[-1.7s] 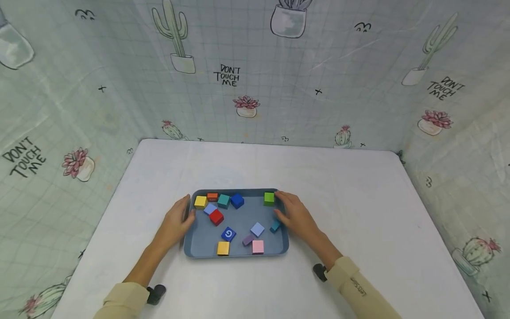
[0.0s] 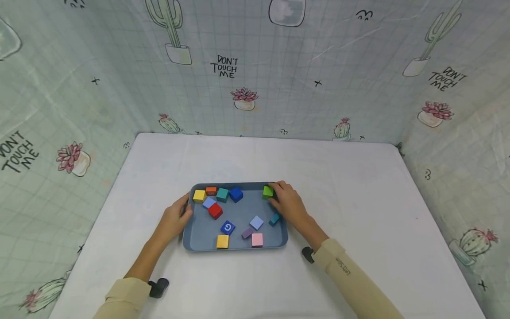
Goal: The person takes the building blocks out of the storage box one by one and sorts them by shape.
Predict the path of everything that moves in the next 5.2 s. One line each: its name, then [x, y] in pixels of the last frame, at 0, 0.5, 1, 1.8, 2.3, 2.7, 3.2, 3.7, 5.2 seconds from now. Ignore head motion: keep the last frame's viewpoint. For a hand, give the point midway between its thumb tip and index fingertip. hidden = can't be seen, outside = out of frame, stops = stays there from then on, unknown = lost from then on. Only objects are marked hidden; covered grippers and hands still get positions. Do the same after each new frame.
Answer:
green cube block: [268, 192] [266, 195] [268, 193] [292, 187] stops
right hand: [268, 193] [267, 196] [270, 193] [294, 188] [294, 190] [294, 190] [293, 188] [281, 185] [242, 194]

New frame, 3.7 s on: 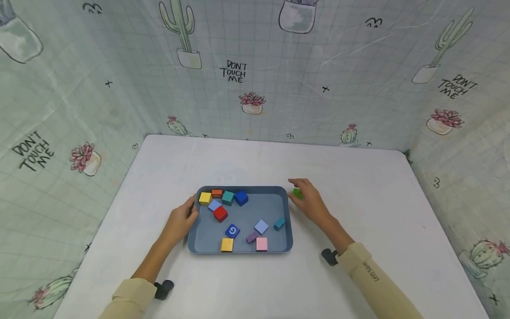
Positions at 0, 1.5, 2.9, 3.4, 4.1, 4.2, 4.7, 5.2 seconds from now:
right hand: [287, 189] [248, 197] [241, 201] [237, 205] [238, 204] [238, 204] [241, 203] [243, 203]

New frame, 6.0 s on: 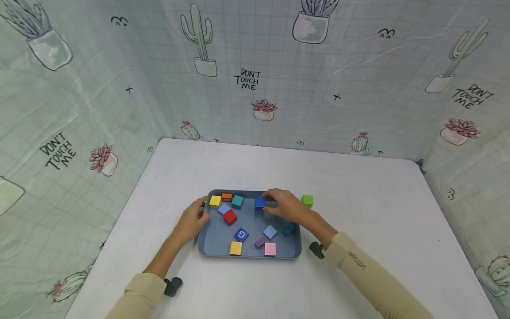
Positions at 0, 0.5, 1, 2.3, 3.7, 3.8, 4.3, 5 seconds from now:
plain dark blue cube block: [260, 204] [261, 208] [265, 207] [280, 203] [292, 202] [293, 202] [296, 201] [298, 199]
right hand: [261, 205] [263, 209] [267, 209] [283, 205] [294, 203] [294, 203] [297, 203] [300, 202]

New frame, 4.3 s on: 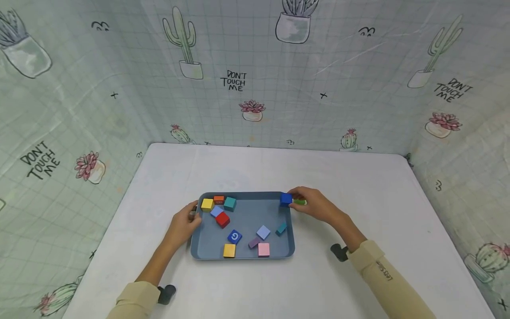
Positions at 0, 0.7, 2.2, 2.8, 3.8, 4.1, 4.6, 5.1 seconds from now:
plain dark blue cube block: [286, 199] [288, 197] [300, 194] [307, 192] [314, 193] [313, 195] stops
right hand: [288, 201] [290, 200] [302, 196] [308, 195] [317, 195] [316, 196] stops

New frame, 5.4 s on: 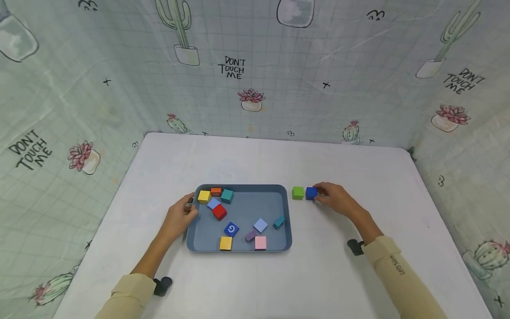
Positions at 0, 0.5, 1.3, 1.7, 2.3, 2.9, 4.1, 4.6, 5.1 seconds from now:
right hand: [313, 193] [314, 194] [314, 192] [316, 189] [306, 189] [292, 190] [264, 218] [263, 227] [260, 236]

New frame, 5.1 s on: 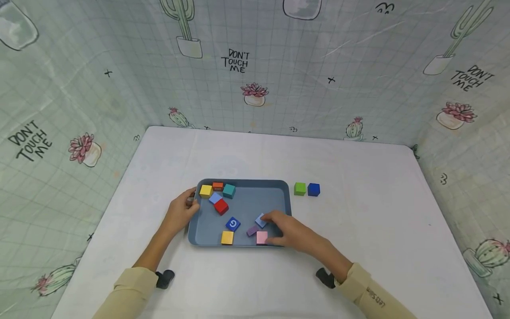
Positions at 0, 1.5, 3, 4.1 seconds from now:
pink cube block: [261, 237] [261, 235] [261, 233] [272, 221]
right hand: [262, 232] [264, 235] [264, 234] [275, 224]

